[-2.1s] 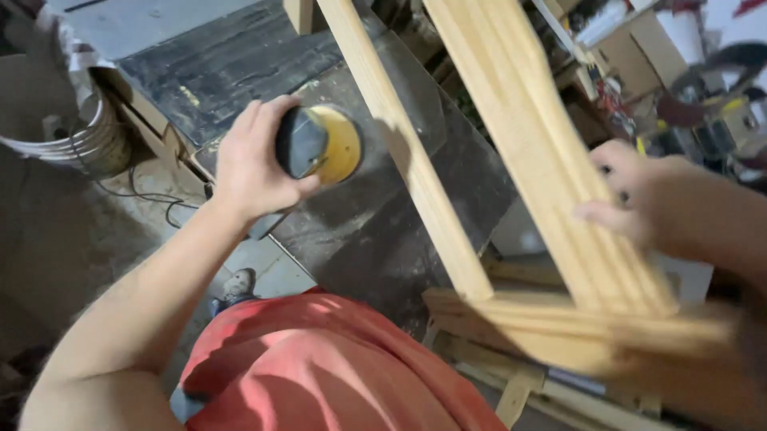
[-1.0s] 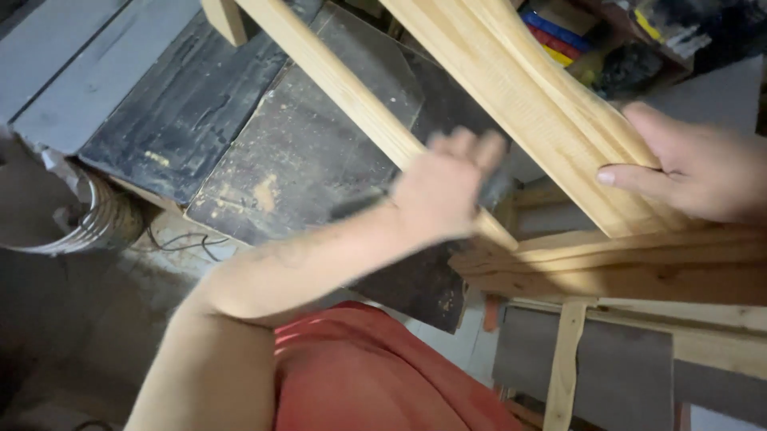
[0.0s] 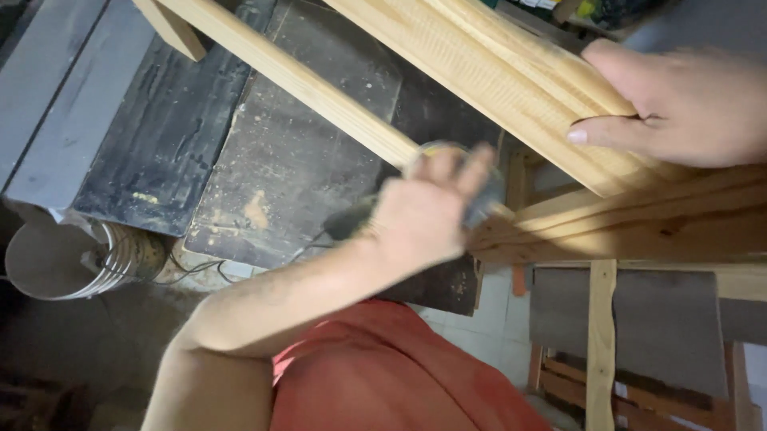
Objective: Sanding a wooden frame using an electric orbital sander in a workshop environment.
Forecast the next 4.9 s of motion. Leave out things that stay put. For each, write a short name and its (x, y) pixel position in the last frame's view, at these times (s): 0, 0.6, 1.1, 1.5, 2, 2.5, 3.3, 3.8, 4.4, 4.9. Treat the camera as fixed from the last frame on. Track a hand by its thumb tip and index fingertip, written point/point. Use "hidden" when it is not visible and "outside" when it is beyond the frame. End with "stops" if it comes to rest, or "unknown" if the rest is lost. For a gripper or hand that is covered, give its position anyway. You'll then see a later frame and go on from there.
yellow and black orbital sander: (461, 192) (429, 180) (476, 200) (509, 191) (512, 188) (516, 180) (437, 113) (370, 92) (348, 82) (289, 93)
pine wooden frame: (449, 48) (453, 42) (465, 43) (453, 35) (454, 35) (461, 35) (441, 10) outside outside outside
left hand: (464, 210)/(486, 144) (432, 221)/(422, 170) (476, 247)/(499, 186) (509, 226)/(506, 146) (518, 215)/(505, 138) (530, 201)/(503, 141) (459, 114)/(414, 61) (373, 100)/(351, 52) (352, 117)/(321, 52) (293, 121)/(254, 71)
right hand: (570, 132)/(618, 101) (567, 120)/(622, 85) (558, 115)/(593, 85) (545, 117)/(581, 93) (540, 114)/(573, 90) (545, 112)/(574, 88) (563, 102)/(604, 73) (466, 63)/(502, 30) (479, 47)/(505, 4) (522, 100)/(537, 67)

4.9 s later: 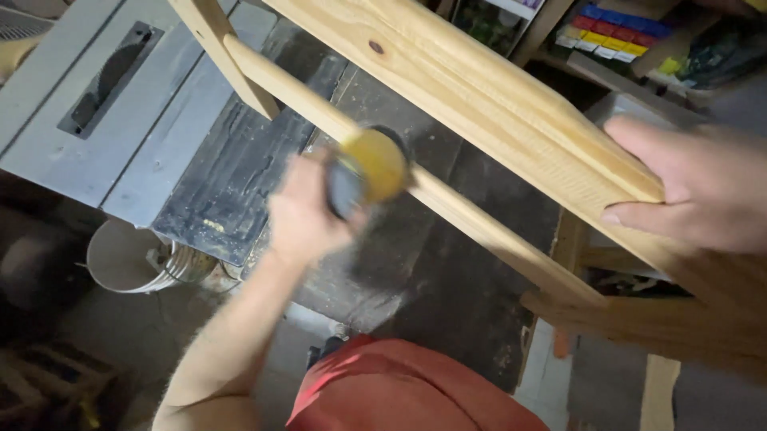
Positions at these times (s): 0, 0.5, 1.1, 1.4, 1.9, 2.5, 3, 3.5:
yellow and black orbital sander: (362, 174) (386, 189) (263, 71) (412, 172) (379, 141) (499, 184) (440, 141) (220, 50)
pine wooden frame: (473, 96) (444, 69) (462, 50) (477, 38) (476, 41) (466, 38) (457, 47) (448, 35)
left hand: (362, 200)/(333, 151) (385, 229)/(370, 184) (278, 84)/(238, 38) (415, 217)/(393, 163) (371, 153)/(351, 106) (519, 230)/(502, 136) (443, 176)/(435, 109) (218, 39)/outside
right hand: (602, 214)/(622, 182) (555, 181)/(559, 138) (567, 152)/(565, 119) (566, 129)/(551, 71) (547, 119)/(534, 80) (539, 104)/(542, 96) (542, 112)/(539, 98) (554, 144)/(546, 121)

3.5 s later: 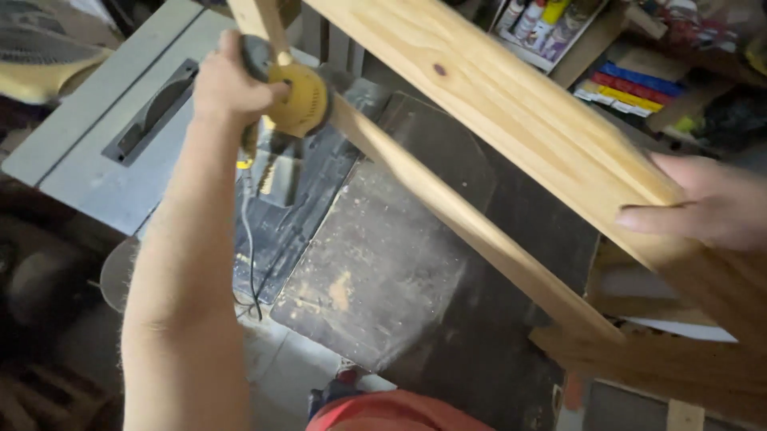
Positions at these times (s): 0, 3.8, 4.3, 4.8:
yellow and black orbital sander: (284, 98) (295, 76) (354, 106) (372, 113)
pine wooden frame: (515, 108) hidden (516, 97) (514, 88)
left hand: (285, 89)/(252, 48) (289, 67)/(273, 24) (375, 92)/(350, 35) (397, 99)/(363, 36)

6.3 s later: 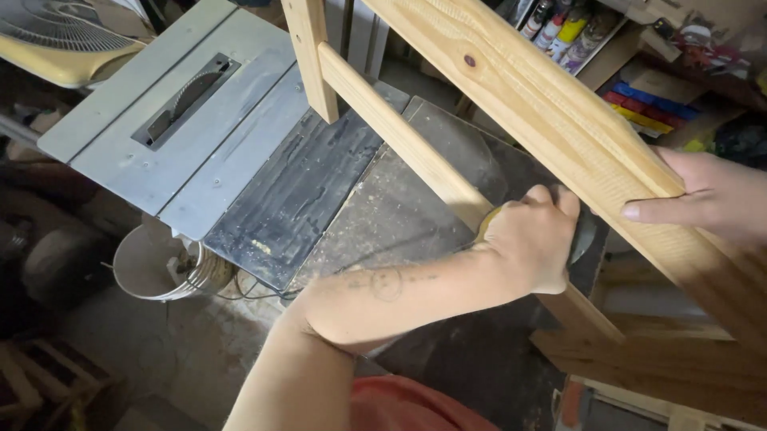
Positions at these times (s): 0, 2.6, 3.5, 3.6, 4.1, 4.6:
yellow and black orbital sander: (551, 237) (581, 320) (481, 167) (498, 119) (637, 112) (660, 103)
pine wooden frame: (527, 102) (585, 133) (550, 103) (561, 122) (588, 149) (597, 154)
left hand: (557, 274)/(554, 193) (575, 372)/(606, 329) (477, 200)/(456, 122) (498, 139)/(490, 37) (708, 104)/outside (732, 105)/outside
right hand: (623, 214)/(599, 176) (609, 144)/(612, 116) (728, 246)/(723, 232) outside outside outside

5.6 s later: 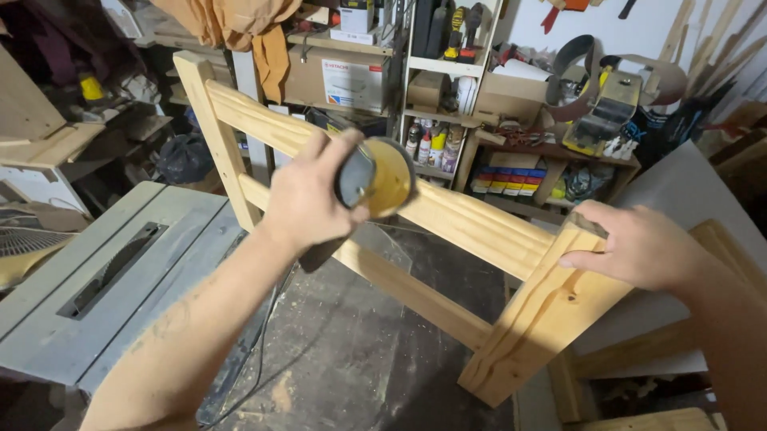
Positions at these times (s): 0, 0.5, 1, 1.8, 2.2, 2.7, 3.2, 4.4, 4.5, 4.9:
yellow and black orbital sander: (369, 182) (385, 191) (374, 176) (393, 185) (397, 203) (413, 198) (462, 188) (466, 196) (466, 204) (482, 211)
pine wooden frame: (413, 206) (421, 214) (418, 211) (428, 217) (413, 212) (417, 211) (417, 218) stops
left hand: (372, 194)/(360, 139) (380, 204)/(386, 140) (379, 173)/(383, 114) (390, 197)/(401, 135) (394, 222)/(396, 166) (408, 219)/(413, 167) (480, 179)/(507, 112) (477, 188)/(495, 127) (479, 200)/(511, 130) (515, 200)/(526, 129)
right hand: (565, 262)/(582, 225) (566, 265)/(579, 225) (559, 271)/(583, 237) (557, 269)/(576, 236) (560, 267)/(575, 226) (560, 269)/(574, 219) (559, 245)/(576, 226) (558, 247)/(568, 237) (557, 249)/(569, 238) (557, 252)/(572, 242)

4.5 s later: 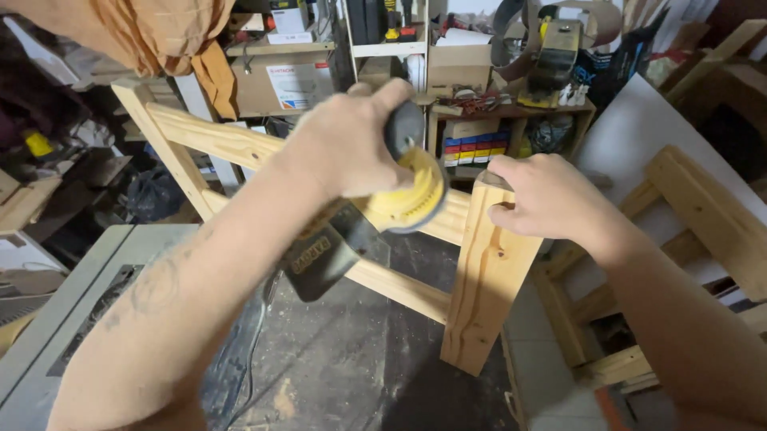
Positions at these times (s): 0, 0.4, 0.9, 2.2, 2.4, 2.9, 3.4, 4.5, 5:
yellow and black orbital sander: (389, 182) (404, 185) (406, 170) (388, 179) (342, 171) (332, 175) (221, 169) (159, 178) (214, 173)
pine wooden frame: (366, 201) (363, 203) (359, 203) (358, 197) (365, 202) (387, 197) (364, 222) (342, 229) (364, 213)
left hand: (398, 175)/(417, 101) (428, 169)/(430, 97) (431, 134)/(440, 71) (410, 167)/(412, 108) (340, 150)/(344, 99) (337, 173)/(324, 119) (220, 158)/(208, 100) (154, 126)/(143, 88) (225, 138)/(233, 111)
right hand: (498, 207)/(508, 193) (498, 209)/(510, 197) (495, 212)/(500, 191) (501, 201)/(499, 177) (496, 205)/(495, 181) (493, 217)/(505, 182) (547, 261)/(551, 206) (546, 273)/(537, 227) (534, 242)/(584, 228)

